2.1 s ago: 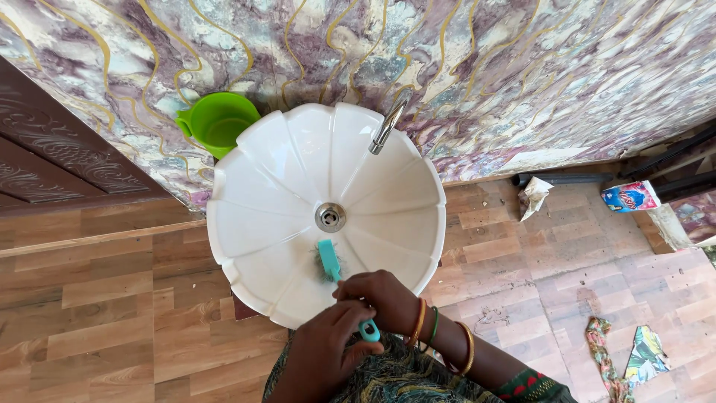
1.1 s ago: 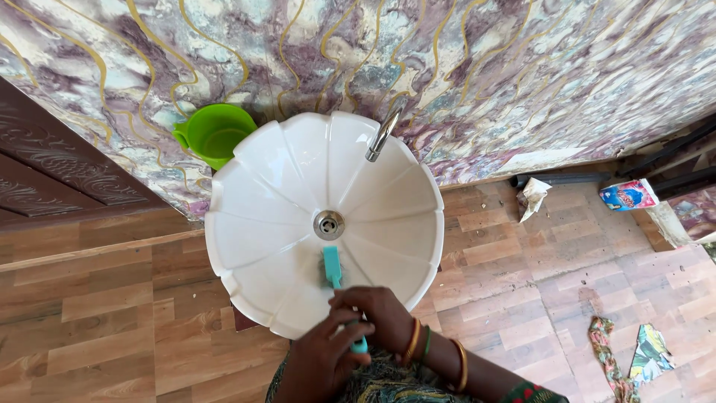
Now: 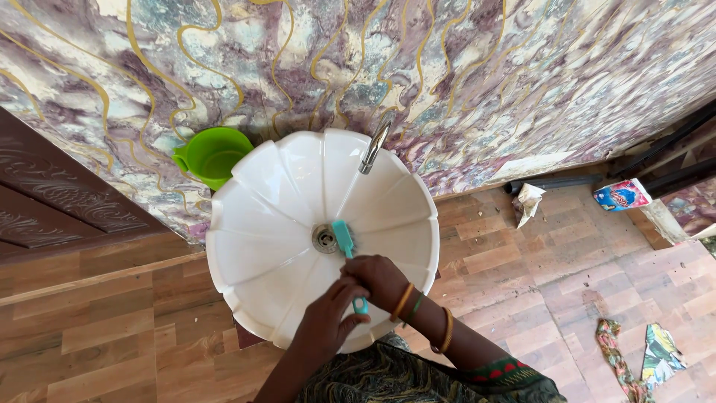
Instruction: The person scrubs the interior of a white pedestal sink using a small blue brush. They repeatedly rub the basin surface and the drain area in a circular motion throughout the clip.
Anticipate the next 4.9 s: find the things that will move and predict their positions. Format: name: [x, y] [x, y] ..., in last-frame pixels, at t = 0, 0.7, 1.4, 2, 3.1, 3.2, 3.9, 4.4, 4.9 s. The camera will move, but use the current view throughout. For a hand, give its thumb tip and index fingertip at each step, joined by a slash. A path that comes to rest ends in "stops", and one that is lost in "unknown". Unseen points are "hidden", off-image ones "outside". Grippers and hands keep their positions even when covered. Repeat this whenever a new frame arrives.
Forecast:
small teal scrub brush: [346, 244] [349, 245] [344, 277] [343, 269] [346, 262] [349, 275] [341, 248] [345, 258] [347, 273]
left hand: [371, 319]/[364, 297] [379, 319]/[372, 298] [385, 339]/[377, 313] [387, 339]/[377, 313] [388, 317]/[378, 296] [393, 336]/[382, 312] [383, 304]/[373, 285] [378, 312]/[371, 293] [381, 334]/[375, 311]
right hand: [350, 287]/[349, 278] [352, 286]/[349, 277] [357, 313]/[350, 302] [354, 307]/[346, 292] [358, 298]/[353, 287] [361, 308]/[355, 296] [351, 283]/[343, 274] [353, 294]/[345, 285] [354, 305]/[349, 297]

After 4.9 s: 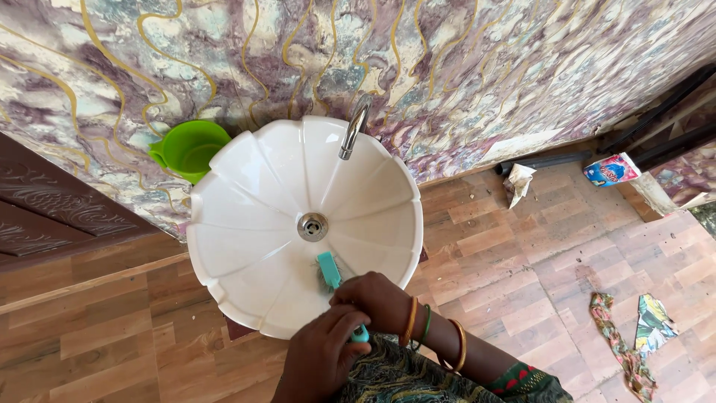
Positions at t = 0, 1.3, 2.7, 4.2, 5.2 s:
small teal scrub brush: [331, 275] [328, 267] [331, 278] [327, 263] [322, 254]
left hand: [366, 334]/[359, 311] [363, 320]/[355, 301] [363, 336]/[356, 315] [363, 328]/[354, 306] [361, 317]/[352, 296]
right hand: [341, 307]/[336, 299] [339, 301]/[333, 292] [338, 312]/[336, 303] [335, 300]/[332, 293] [330, 289]/[326, 281]

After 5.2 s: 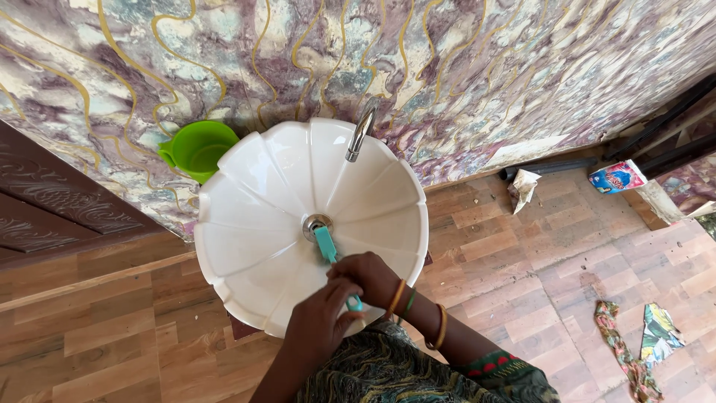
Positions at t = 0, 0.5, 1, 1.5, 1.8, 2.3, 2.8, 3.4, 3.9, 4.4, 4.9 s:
small teal scrub brush: [328, 250] [325, 240] [321, 238] [319, 238] [331, 266] [329, 247] [324, 220] [345, 259] [357, 286] [350, 264] [327, 238]
left hand: [366, 314]/[358, 292] [361, 304]/[354, 284] [354, 291]/[351, 273] [353, 290]/[351, 272] [367, 325]/[362, 303] [364, 303]/[360, 282] [346, 249]/[347, 237] [367, 256]/[370, 259] [379, 255]/[382, 259] [391, 264]/[390, 268] [379, 263]/[378, 269]
right hand: [335, 285]/[331, 277] [333, 276]/[329, 270] [332, 271]/[326, 263] [332, 270]/[326, 263] [342, 300]/[339, 293] [339, 277]/[334, 272] [326, 254]/[324, 254] [325, 264]/[330, 259] [343, 273]/[336, 278] [333, 271]/[334, 271] [326, 280]/[327, 277]

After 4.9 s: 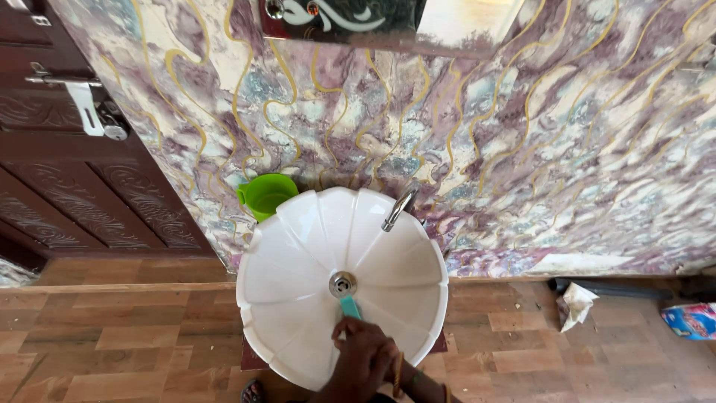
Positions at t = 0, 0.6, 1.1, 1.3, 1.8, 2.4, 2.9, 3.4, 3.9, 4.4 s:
small teal scrub brush: [350, 310] [343, 306] [342, 316] [337, 322] [343, 316] [339, 298] stops
left hand: [391, 347]/[389, 353] [383, 351]/[377, 361] [386, 355]/[382, 359] [390, 364]/[382, 371] [400, 349]/[392, 356] [385, 332]/[384, 336] [382, 333]/[383, 332] [385, 336]/[382, 339] [387, 337]/[385, 341] [388, 330]/[388, 332]
right hand: [339, 351]/[341, 348] [337, 347]/[336, 350] [333, 354]/[335, 357] [337, 354]/[336, 358] [351, 340]/[347, 350] [333, 327]/[334, 327] [337, 342]/[334, 341] [334, 329]/[333, 331] [336, 333]/[335, 334] [340, 331]/[339, 332]

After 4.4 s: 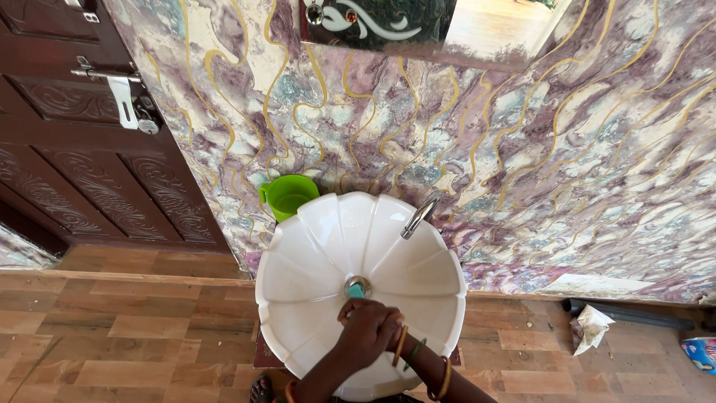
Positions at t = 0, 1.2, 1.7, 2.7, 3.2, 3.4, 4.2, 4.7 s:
small teal scrub brush: [356, 292] [360, 328] [360, 331] [359, 333] [362, 330] [359, 302] [358, 327] [361, 323]
left hand: [401, 328]/[400, 331] [408, 365]/[407, 366] [407, 377]/[406, 374] [405, 381]/[403, 378] [403, 377]/[402, 374] [389, 340]/[390, 340] [397, 387]/[392, 384] [407, 383]/[402, 385]
right hand: [352, 327]/[350, 328] [346, 355]/[349, 358] [345, 365]/[346, 366] [344, 357]/[345, 357] [345, 366]/[346, 363] [338, 334]/[339, 335] [339, 362]/[337, 361] [348, 361]/[345, 359]

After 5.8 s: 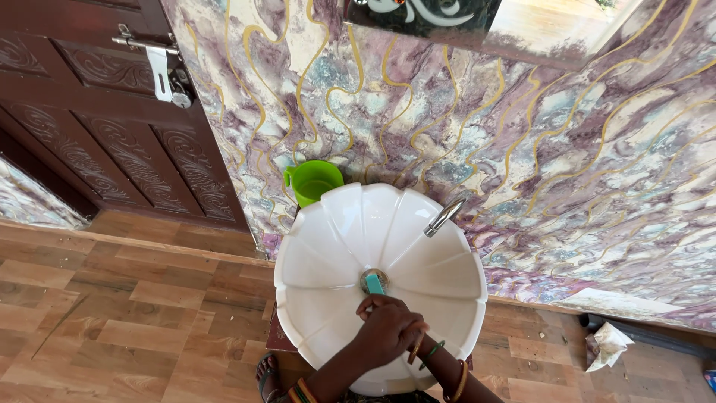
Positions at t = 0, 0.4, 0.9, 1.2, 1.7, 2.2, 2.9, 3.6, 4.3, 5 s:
small teal scrub brush: [374, 285] [375, 293] [372, 284] [371, 313] [366, 317] [371, 315] [380, 275] [382, 307] [396, 282] [406, 274]
left hand: [423, 328]/[424, 329] [428, 341]/[420, 345] [421, 332]/[423, 332] [421, 363]/[417, 369] [424, 344]/[417, 347] [419, 368]/[417, 361] [407, 326]/[409, 324] [410, 360]/[407, 359] [426, 348]/[419, 348] [425, 316]/[420, 305]
right hand: [374, 312]/[365, 315] [366, 327]/[363, 330] [365, 315]/[363, 319] [360, 341]/[360, 344] [354, 345]/[356, 345] [353, 347]/[356, 347] [357, 309]/[358, 309] [367, 344]/[359, 347] [373, 323]/[373, 320] [379, 304]/[376, 297]

